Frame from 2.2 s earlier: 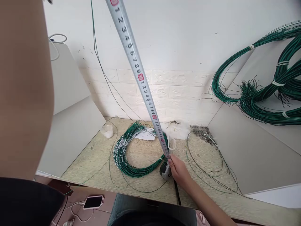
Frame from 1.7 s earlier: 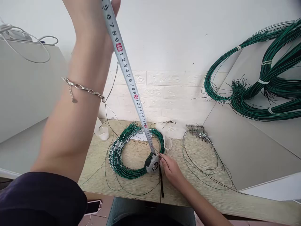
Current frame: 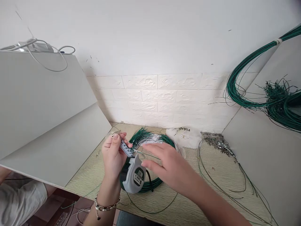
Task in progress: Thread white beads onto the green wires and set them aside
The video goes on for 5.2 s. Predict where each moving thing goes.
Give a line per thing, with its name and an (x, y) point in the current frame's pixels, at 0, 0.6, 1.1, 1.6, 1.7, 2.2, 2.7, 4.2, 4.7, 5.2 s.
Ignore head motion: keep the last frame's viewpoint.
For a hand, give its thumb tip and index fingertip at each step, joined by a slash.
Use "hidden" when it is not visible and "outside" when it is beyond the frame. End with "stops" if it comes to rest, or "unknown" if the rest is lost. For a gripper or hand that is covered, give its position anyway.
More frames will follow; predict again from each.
green and silver tape measure: (135, 176) (135, 169) (147, 163) (154, 157) (154, 157) (154, 156) (154, 157) (158, 141) (155, 142) (156, 141)
single green wire with white beads: (147, 154) (151, 156) (148, 157) (145, 157) (145, 158) hidden hidden (148, 170) stops
left hand: (118, 134)/(123, 137) (119, 132)/(123, 136) (136, 130)/(138, 133) (142, 132)/(145, 132) (143, 133)/(146, 132) (142, 132)/(146, 133) (145, 134)/(147, 134) (151, 137)/(153, 147) (149, 136)/(154, 146) (150, 137)/(151, 144)
right hand: (146, 161)/(143, 146) (157, 148)/(156, 152) (142, 146)/(141, 149) (146, 142)/(145, 146) (146, 142)/(146, 146) (147, 142)/(146, 146) (147, 143)/(147, 146) (161, 128)/(161, 133) (159, 131)/(159, 134) (160, 133)/(161, 133)

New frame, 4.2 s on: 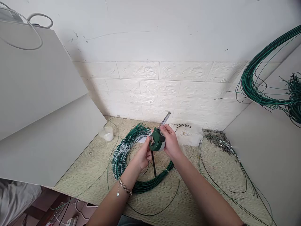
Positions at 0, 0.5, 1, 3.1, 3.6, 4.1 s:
green and silver tape measure: (157, 140) (154, 141) (154, 140) (128, 123) stops
single green wire with white beads: (144, 172) (144, 171) (144, 171) (146, 171) (147, 164) (146, 168)
left hand: (149, 136)/(151, 145) (147, 134)/(152, 145) (148, 135)/(149, 142) (149, 139)/(150, 141) (152, 132)/(154, 135) (149, 132)/(158, 134)
right hand: (161, 126)/(161, 131) (158, 129)/(158, 132) (159, 132)/(160, 131) unknown

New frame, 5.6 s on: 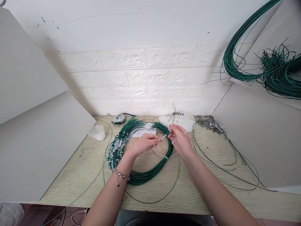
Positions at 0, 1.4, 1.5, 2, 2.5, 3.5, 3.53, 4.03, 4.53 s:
left hand: (162, 141)/(161, 145) (157, 134)/(158, 139) (158, 136)/(159, 141) (159, 135)/(159, 140) (160, 137)/(159, 139) (162, 137)/(159, 141) (162, 137)/(159, 141) (163, 136)/(160, 145) (164, 138)/(161, 141)
right hand: (171, 125)/(171, 127) (169, 127)/(166, 128) (169, 127)/(167, 128) (166, 128)/(166, 132) (167, 128)/(166, 133) (164, 130)/(164, 134) (164, 130)/(164, 134) (163, 131)/(163, 136) (165, 129)/(164, 133)

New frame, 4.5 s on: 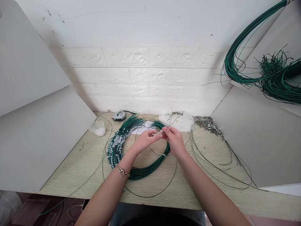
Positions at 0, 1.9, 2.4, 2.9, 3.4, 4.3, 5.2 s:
single green wire with white beads: (159, 132) (258, 134) (222, 128) (221, 130) (214, 130) (214, 130) (218, 128)
left hand: (163, 135)/(160, 139) (186, 166)/(188, 180) (216, 149)/(212, 157) (210, 157)/(204, 157) (208, 156)/(202, 157) (213, 155)/(205, 156) (189, 133)/(187, 133)
right hand: (164, 127)/(163, 131) (277, 150)/(274, 146) (228, 131)/(225, 133) (225, 137)/(222, 138) (218, 140)/(211, 137) (218, 142)/(215, 142) (188, 129)/(192, 133)

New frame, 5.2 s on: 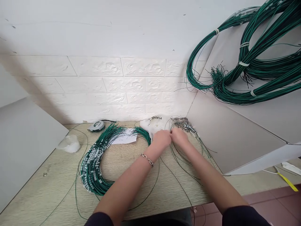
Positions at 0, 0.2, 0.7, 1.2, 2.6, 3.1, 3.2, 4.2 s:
single green wire with white beads: hidden hidden hidden (93, 157) (108, 161) (115, 160) (117, 160) (135, 141)
left hand: (167, 137)/(167, 137) (167, 137)/(166, 138) (108, 138)/(109, 143) (87, 148)/(94, 148) (109, 157)/(109, 170) (110, 145)/(108, 153) (113, 143)/(112, 150) (131, 128)/(133, 129)
right hand: (167, 133)/(171, 136) (167, 132)/(173, 136) (121, 150)/(127, 155) (97, 160)/(100, 163) (108, 153)/(107, 159) (120, 149)/(119, 152) (121, 148)/(121, 151) (139, 139)/(136, 148)

